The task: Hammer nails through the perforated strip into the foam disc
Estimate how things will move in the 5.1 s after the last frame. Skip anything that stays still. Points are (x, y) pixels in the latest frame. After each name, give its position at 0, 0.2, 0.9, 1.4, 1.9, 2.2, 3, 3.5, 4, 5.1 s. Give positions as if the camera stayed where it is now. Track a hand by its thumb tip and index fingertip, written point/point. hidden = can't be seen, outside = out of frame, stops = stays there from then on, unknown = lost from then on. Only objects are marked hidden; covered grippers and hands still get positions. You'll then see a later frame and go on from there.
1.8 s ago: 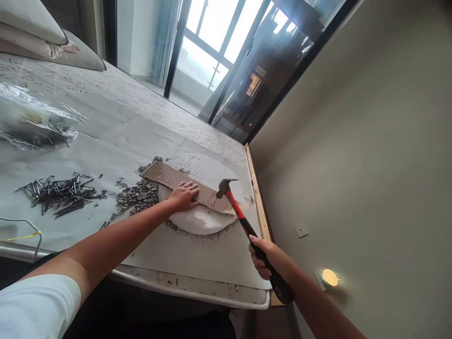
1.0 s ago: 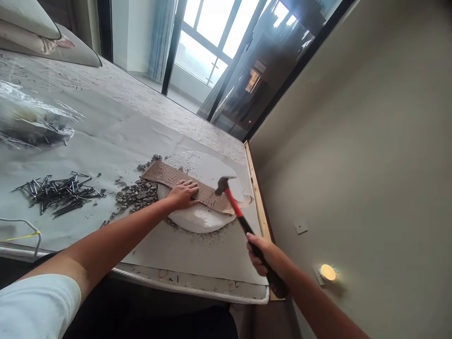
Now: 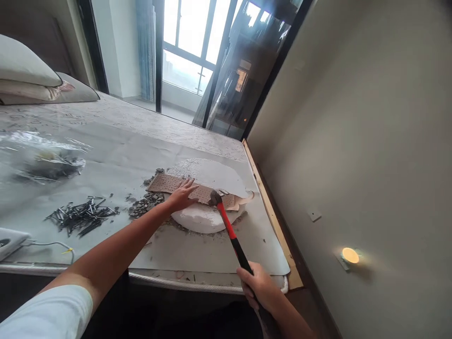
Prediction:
claw hammer with red and black handle: (239, 252) (211, 292) (206, 307) (209, 302) (209, 295) (210, 291) (209, 290) (211, 292) (262, 246) (246, 230)
dark metal nail: hidden hidden hidden (174, 219) (213, 204) (222, 190) (226, 198) (224, 199) (223, 201) (218, 202)
left hand: (198, 199)/(199, 187) (164, 194)/(165, 192) (148, 245)/(144, 245) (178, 222)/(177, 220) (211, 202)/(213, 200) (225, 193)/(221, 194) (230, 198)/(221, 202) (226, 199)/(219, 204) (224, 201)/(218, 207) (222, 203)/(219, 209)
right hand: (237, 269)/(242, 280) outside outside/(198, 323) (196, 332)/(201, 326) (200, 317)/(203, 320) (203, 318)/(204, 326) (204, 313)/(202, 324) (204, 322)/(208, 326) (257, 254)/(263, 262) (245, 234)/(252, 238)

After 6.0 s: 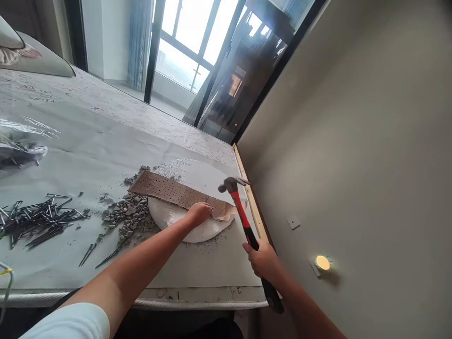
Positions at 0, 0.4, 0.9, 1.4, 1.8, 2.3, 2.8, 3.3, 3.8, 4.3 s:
claw hammer with red and black handle: (249, 234) (255, 232) (251, 233) (255, 224) (253, 226) (253, 219) (245, 232) (246, 240) (251, 224) (258, 223)
right hand: (240, 248)/(246, 254) (250, 242)/(256, 249) (248, 246)/(251, 250) (252, 239)/(258, 241) (250, 240)/(255, 241) (252, 232)/(256, 237) (247, 244)/(247, 248) (249, 249)/(252, 254) (254, 238)/(258, 239) (259, 236)/(261, 241)

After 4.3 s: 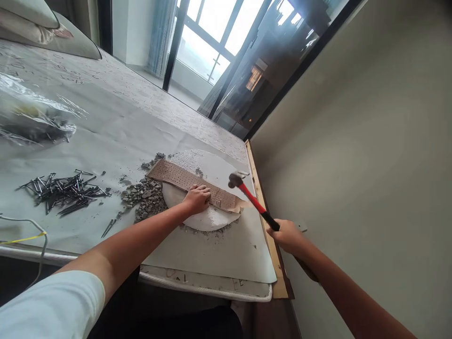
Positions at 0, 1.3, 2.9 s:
claw hammer with red and black handle: (269, 219) (248, 243) (206, 333)
left hand: (208, 203)/(209, 201) (206, 203)/(210, 201) (129, 238)/(128, 237)
right hand: (269, 232)/(271, 238) (246, 256)/(248, 254) outside

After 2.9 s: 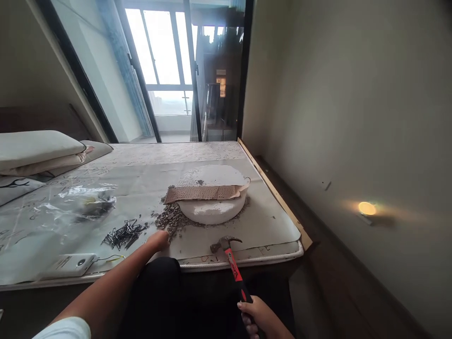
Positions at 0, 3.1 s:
claw hammer with red and black handle: (240, 285) (253, 263)
left hand: (169, 246)/(167, 245) (229, 191)/(225, 197)
right hand: (236, 304)/(243, 308) (253, 272)/(260, 277)

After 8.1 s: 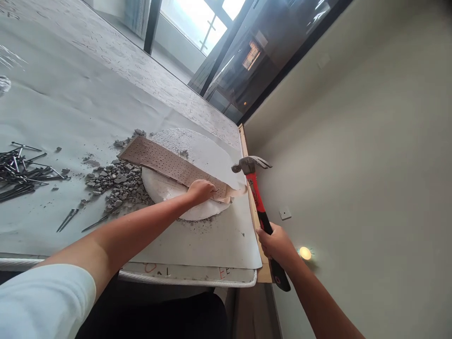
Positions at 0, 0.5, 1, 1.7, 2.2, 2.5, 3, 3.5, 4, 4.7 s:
claw hammer with red and black handle: (263, 218) (255, 229) (249, 232) (239, 237) (213, 288) (195, 324) (190, 326) (191, 320) (213, 306) (249, 230)
dark metal nail: hidden hidden (213, 195) (208, 179) (196, 176) (120, 181) hidden hidden hidden hidden
dark metal nail: hidden hidden hidden hidden hidden hidden hidden (116, 220) (191, 201) (195, 192)
right hand: (252, 236)/(258, 238) (250, 242)/(256, 242) (250, 243)/(255, 243) (242, 247)/(245, 246) unknown

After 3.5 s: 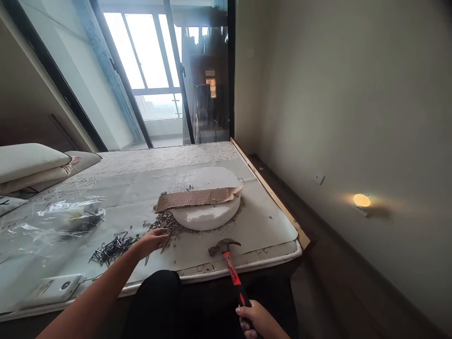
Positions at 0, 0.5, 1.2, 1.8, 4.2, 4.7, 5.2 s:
claw hammer with red and black handle: (238, 287) (242, 269) (243, 208) (270, 239) (250, 203) (247, 204) (248, 199)
dark metal nail: (166, 243) (198, 212) (203, 205) (220, 194) hidden (221, 199) (222, 198)
left hand: (171, 237)/(170, 235) (202, 210)/(202, 215) (205, 209)/(207, 213) (220, 194)/(220, 198) unknown
right hand: (234, 309)/(240, 312) (244, 288)/(249, 291) (241, 219)/(247, 216) (263, 249)/(271, 257) (247, 212)/(251, 212) stops

